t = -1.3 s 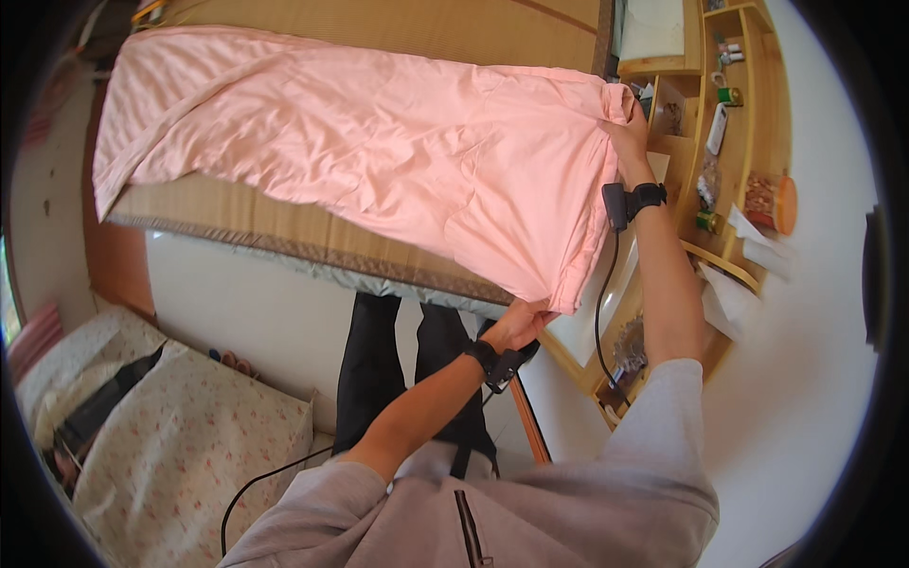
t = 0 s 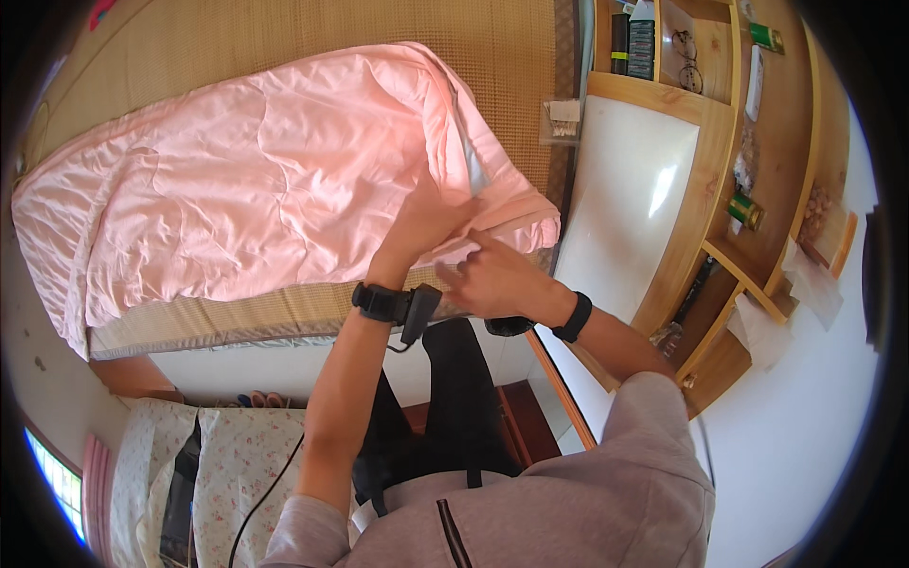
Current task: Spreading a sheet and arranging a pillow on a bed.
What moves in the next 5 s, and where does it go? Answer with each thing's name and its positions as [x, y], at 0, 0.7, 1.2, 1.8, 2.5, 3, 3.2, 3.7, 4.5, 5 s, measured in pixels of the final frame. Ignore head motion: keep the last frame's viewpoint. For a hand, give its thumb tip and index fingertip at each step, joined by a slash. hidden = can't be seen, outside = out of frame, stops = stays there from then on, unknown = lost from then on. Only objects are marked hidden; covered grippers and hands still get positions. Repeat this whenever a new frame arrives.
pink quilted sheet: [263, 182] [239, 204] [238, 211] [257, 206] [301, 188] [308, 163] [311, 162] [300, 161] [297, 158] [299, 124]
left hand: [476, 192]/[450, 162] [439, 209]/[455, 173] [441, 233]/[419, 193] [385, 230]/[381, 203] [547, 117]/[521, 53] [308, 84]/[304, 64] [312, 84]/[304, 74] [310, 88]/[304, 64] [296, 79]/[288, 55] [395, 171]/[393, 132]
right hand: [460, 279]/[460, 268] [491, 220]/[479, 209] [527, 204]/[521, 190] [495, 270]/[529, 215] [584, 79]/[592, 72] [556, 61]/[558, 41] [555, 53]/[555, 42] [558, 46]/[553, 31] [572, 47]/[584, 49] [570, 89]/[588, 80]

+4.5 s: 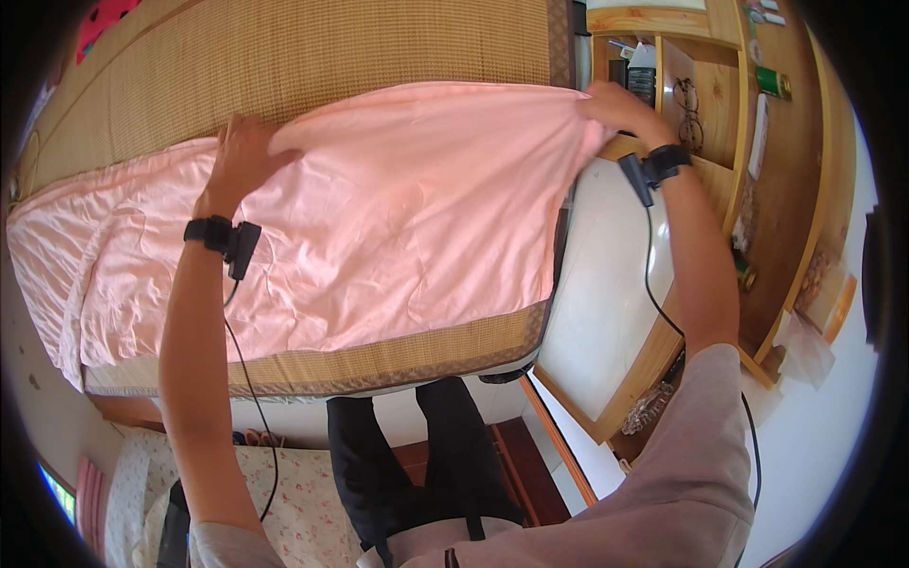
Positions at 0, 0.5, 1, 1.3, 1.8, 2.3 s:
pink quilted sheet: [287, 234] [287, 197] [294, 206] [284, 214] [224, 257] [224, 257]
left hand: [284, 142]/[274, 114] [387, 245]/[384, 208] [427, 308]/[435, 297] [405, 303]/[411, 289] [413, 368]/[420, 350] [324, 488]/[321, 482]
right hand: [574, 103]/[586, 102] [569, 150]/[588, 138] [555, 275]/[558, 272] [548, 286]/[546, 285] [529, 334]/[552, 313] [445, 390]/[446, 381]

